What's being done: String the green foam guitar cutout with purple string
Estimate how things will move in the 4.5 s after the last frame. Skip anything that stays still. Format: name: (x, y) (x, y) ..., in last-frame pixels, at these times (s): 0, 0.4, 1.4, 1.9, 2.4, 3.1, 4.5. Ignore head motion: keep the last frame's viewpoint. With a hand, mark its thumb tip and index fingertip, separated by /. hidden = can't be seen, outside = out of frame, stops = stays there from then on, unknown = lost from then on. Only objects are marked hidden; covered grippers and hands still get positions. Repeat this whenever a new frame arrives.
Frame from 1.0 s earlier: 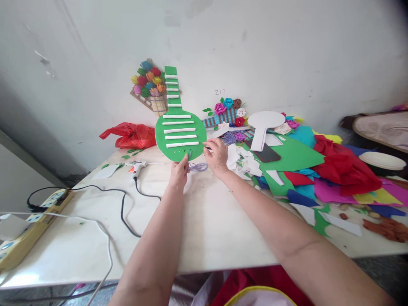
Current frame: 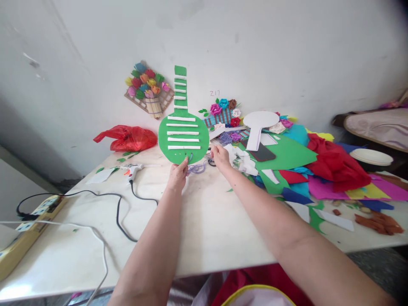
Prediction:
right hand: (212, 146)/(211, 153) (204, 149)/(207, 158) (229, 137)/(226, 143) (202, 160)/(201, 161) unknown

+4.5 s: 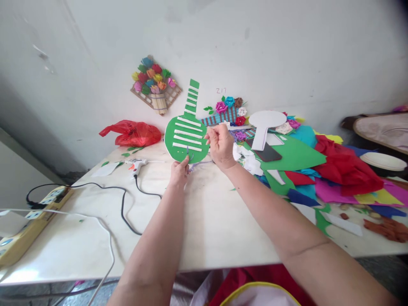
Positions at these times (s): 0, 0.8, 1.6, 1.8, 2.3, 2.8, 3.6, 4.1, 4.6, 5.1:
green foam guitar cutout: (188, 133) (178, 139) (181, 136) (180, 136) (184, 133) (187, 133) (191, 137) (207, 134) (213, 136) (218, 138)
purple string: (198, 164) (204, 156) (206, 166) (206, 168) (217, 170) (211, 157) (210, 152) (202, 161) (197, 160) (195, 158)
left hand: (191, 156)/(185, 164) (184, 157)/(179, 161) (186, 157)/(180, 161) (185, 156)/(180, 161) (188, 156)/(184, 160) (189, 157)/(185, 162) (186, 155)/(183, 161) (184, 151)/(194, 155) (179, 156)/(178, 149) (177, 157)/(173, 150)
right hand: (211, 128)/(209, 131) (277, 108)/(271, 106) (207, 139)/(207, 140) (199, 152)/(199, 151) (202, 160)/(205, 158) (207, 141)/(206, 144) (216, 130)/(218, 139) (217, 137)/(221, 142) unknown

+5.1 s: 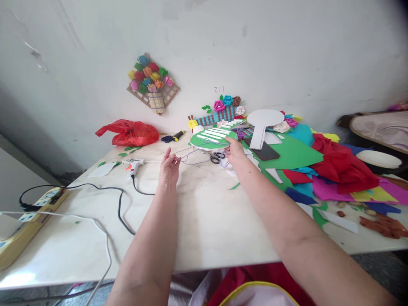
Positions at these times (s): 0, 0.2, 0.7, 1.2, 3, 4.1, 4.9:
green foam guitar cutout: (216, 137) (216, 137) (214, 139) (216, 135) (192, 136) (168, 131) (170, 133)
purple string: (193, 157) (189, 158) (188, 159) (187, 156) hidden (208, 145) (203, 155)
left hand: (175, 157)/(171, 150) (175, 158)/(171, 151) (172, 155)/(173, 156) (171, 156)/(173, 158) (179, 153)/(182, 154) (167, 151)/(174, 151) (165, 151)/(173, 154)

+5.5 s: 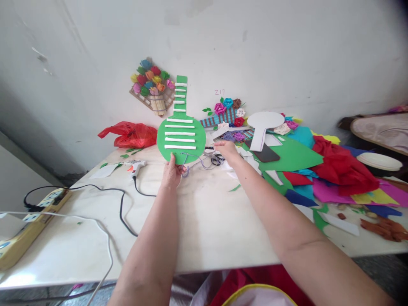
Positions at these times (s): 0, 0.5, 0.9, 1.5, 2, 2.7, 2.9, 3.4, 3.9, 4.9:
green foam guitar cutout: (180, 133) (189, 137) (196, 142) (207, 154) (205, 152) (164, 127) (161, 127) (166, 122) (155, 127) (162, 131)
purple string: (205, 161) (208, 161) (216, 158) (230, 155) (231, 154) (199, 169) (198, 172) (196, 175) (201, 171) (202, 162)
left hand: (174, 153)/(178, 155) (178, 154)/(176, 163) (182, 156)/(178, 166) (186, 160)/(182, 168) (185, 159)/(182, 167) (168, 152)/(174, 153) (164, 153)/(171, 153) (167, 152)/(173, 155) (157, 154)/(165, 159) (162, 154)/(167, 160)
right hand: (214, 147)/(215, 146) (203, 155)/(204, 159) (212, 145)/(216, 147) (222, 141)/(226, 143) (227, 139)/(233, 144) (206, 179)/(205, 176) (203, 178)/(201, 175) (188, 171)/(186, 171) (214, 159)/(219, 164) (227, 153)/(227, 153)

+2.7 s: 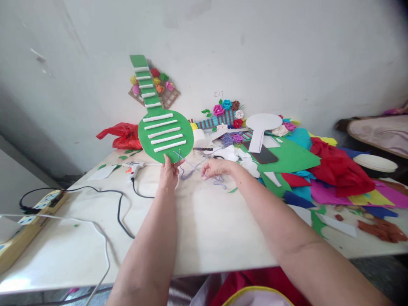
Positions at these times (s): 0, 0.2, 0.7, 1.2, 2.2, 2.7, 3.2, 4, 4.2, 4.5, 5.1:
green foam guitar cutout: (163, 129) (160, 129) (165, 124) (154, 129) (160, 132) (151, 137) (170, 130) (179, 137) (188, 144) (193, 152) (197, 159)
purple string: (198, 171) (197, 173) (194, 176) (200, 173) (201, 164) (200, 166) (197, 173) (210, 169) (215, 167) (221, 166) (224, 166)
left hand: (166, 154)/(173, 154) (163, 154)/(170, 154) (166, 154)/(172, 157) (155, 156)/(164, 161) (161, 156)/(165, 162) (154, 157)/(159, 164) (168, 155)/(172, 160) (172, 156)/(175, 159) (176, 158)/(179, 158) stops
right hand: (204, 180)/(203, 177) (201, 180)/(199, 176) (186, 173)/(185, 173) (212, 161)/(217, 166) (225, 155)/(225, 155) (241, 149)/(239, 148) (194, 160)/(192, 158) (194, 157)/(195, 161) (198, 151)/(201, 155) (208, 151)/(212, 153) (214, 157)/(217, 158)

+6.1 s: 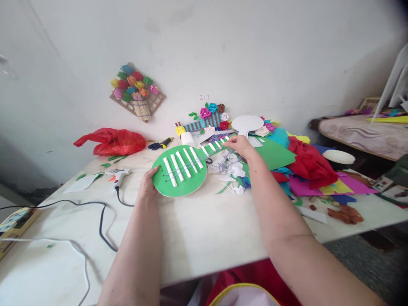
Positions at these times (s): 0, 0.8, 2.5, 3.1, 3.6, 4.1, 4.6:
green foam guitar cutout: (186, 167) (185, 169) (136, 162) (118, 168) (125, 167) (122, 170) (121, 169)
purple string: (220, 156) (226, 153) hidden (200, 172) (201, 171) (200, 176) (201, 178)
left hand: (160, 168)/(163, 165) (158, 168)/(162, 165) (150, 160)/(160, 151) (127, 167)/(146, 157) (131, 170)/(150, 159) (126, 172)/(145, 160) (129, 166)/(145, 162)

